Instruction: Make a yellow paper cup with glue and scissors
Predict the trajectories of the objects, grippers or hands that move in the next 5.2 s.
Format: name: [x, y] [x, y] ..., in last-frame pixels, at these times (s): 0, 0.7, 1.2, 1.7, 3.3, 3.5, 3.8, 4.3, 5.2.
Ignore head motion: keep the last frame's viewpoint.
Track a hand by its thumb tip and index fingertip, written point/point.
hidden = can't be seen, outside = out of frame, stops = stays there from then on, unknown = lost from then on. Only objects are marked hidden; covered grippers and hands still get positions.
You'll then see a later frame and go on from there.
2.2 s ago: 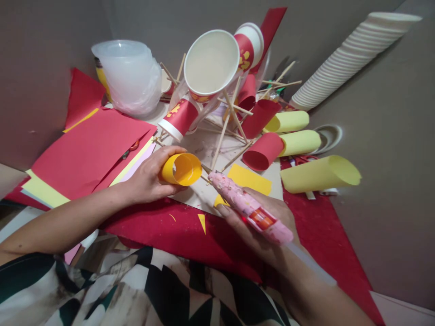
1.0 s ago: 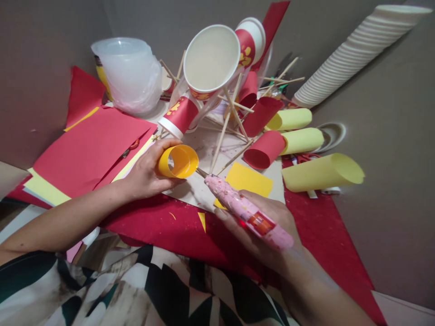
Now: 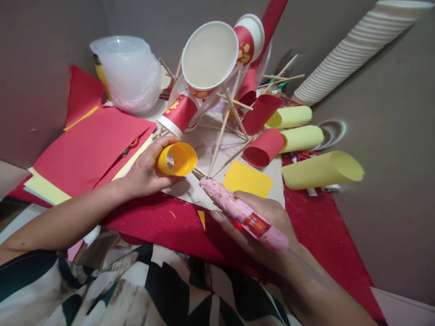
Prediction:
golden yellow paper tube: [177, 159] [178, 160] [178, 163] [183, 172] [184, 176] stops
pink hot glue gun: [242, 213] [240, 216] [244, 217] [244, 204] [241, 202] [241, 202] [244, 202] [242, 201] [240, 202]
left hand: [181, 176]/[180, 143] [180, 176]/[181, 144] [182, 179]/[183, 147] [183, 186]/[191, 156] [181, 190]/[193, 161] stops
right hand: [213, 210]/[207, 196] [210, 211]/[214, 213] [213, 211]/[218, 215] [216, 201]/[214, 196] [214, 202]/[208, 187] [213, 201]/[207, 191] [214, 201]/[212, 199] [214, 200]/[217, 205] [213, 200]/[208, 196]

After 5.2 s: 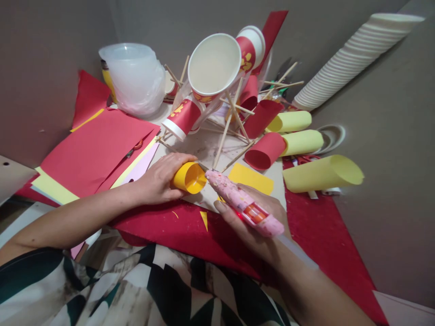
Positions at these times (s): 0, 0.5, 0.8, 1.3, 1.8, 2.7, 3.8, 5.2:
pink hot glue gun: [243, 203] [242, 203] [243, 203] [244, 203] [243, 203] [243, 204] [240, 208] [238, 214]
right hand: [217, 201]/[212, 196] [215, 202]/[210, 195] [216, 202]/[212, 197] [216, 201]/[213, 203] [215, 202]/[210, 195] [217, 203]/[209, 194] [211, 206]/[214, 208] [210, 212]/[219, 220]

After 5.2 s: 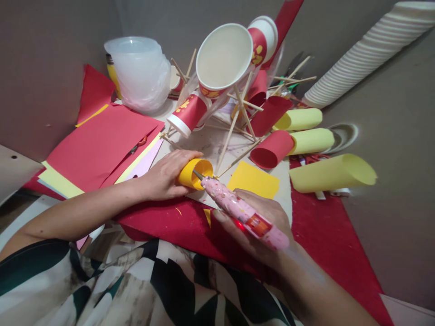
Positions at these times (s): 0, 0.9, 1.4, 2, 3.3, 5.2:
golden yellow paper tube: [194, 174] [195, 174] [195, 173] [195, 172] [192, 165] [189, 155]
left hand: [196, 191]/[205, 159] [194, 191]/[206, 159] [194, 190]/[204, 158] [194, 190]/[204, 157] [190, 181]/[200, 151] [189, 178]/[193, 143]
right hand: [215, 208]/[224, 217] [218, 207]/[215, 203] [215, 209]/[222, 216] stops

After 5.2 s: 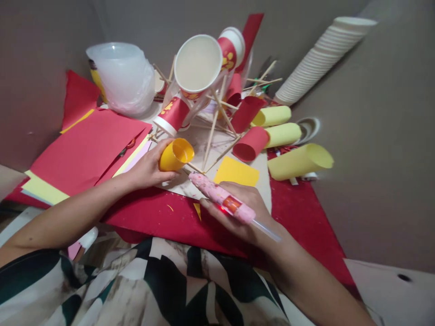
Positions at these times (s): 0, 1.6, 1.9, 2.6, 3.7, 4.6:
golden yellow paper tube: [177, 155] [247, 180] [247, 180] [248, 179] [241, 182] [239, 177]
left hand: [178, 176]/[179, 143] [257, 163]/[248, 185] [219, 191]/[199, 191] [207, 178]/[211, 177] [210, 183]/[217, 176] [240, 202]/[249, 156]

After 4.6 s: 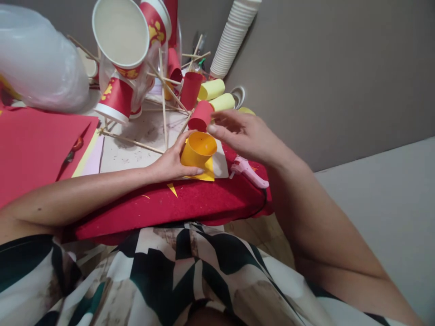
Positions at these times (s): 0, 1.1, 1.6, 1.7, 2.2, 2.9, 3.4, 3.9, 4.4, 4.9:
golden yellow paper tube: [198, 152] [190, 159] [195, 156] [195, 156] [189, 157] [188, 154] [187, 156] [185, 175] [170, 165] [145, 191]
golden yellow paper square: [200, 166] [200, 166] [200, 166] [200, 166] [200, 166] [194, 163] [197, 168] [186, 176] [153, 167] [128, 177]
left hand: [203, 173]/[200, 131] [177, 163]/[197, 136] [181, 166]/[196, 138] [181, 164]/[195, 137] [183, 163]/[195, 142] [173, 158]/[182, 149] [172, 162]/[178, 150] [164, 172]/[180, 182] [148, 170]/[163, 165] [128, 178]/[138, 169]
right hand: [201, 132]/[204, 124] [178, 157]/[177, 126] [193, 162]/[208, 107] [183, 153]/[185, 104] [174, 153]/[173, 123] [207, 172]/[211, 152] [211, 180]/[213, 156] [208, 198]/[207, 158] [241, 163]/[236, 114] [102, 240]/[79, 188]

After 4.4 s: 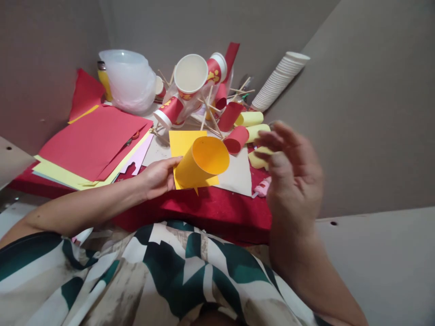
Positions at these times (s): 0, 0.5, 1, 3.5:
golden yellow paper tube: [202, 162] [179, 173] [172, 173] [207, 161]
golden yellow paper square: [191, 157] [171, 159] [167, 162] [201, 160]
left hand: [185, 159]/[198, 159] [168, 161]/[178, 157] [166, 167]/[174, 161] [200, 160]/[210, 163]
right hand: [268, 156]/[271, 123] [155, 182]/[149, 148] [147, 180]/[146, 149] [210, 173]/[214, 129]

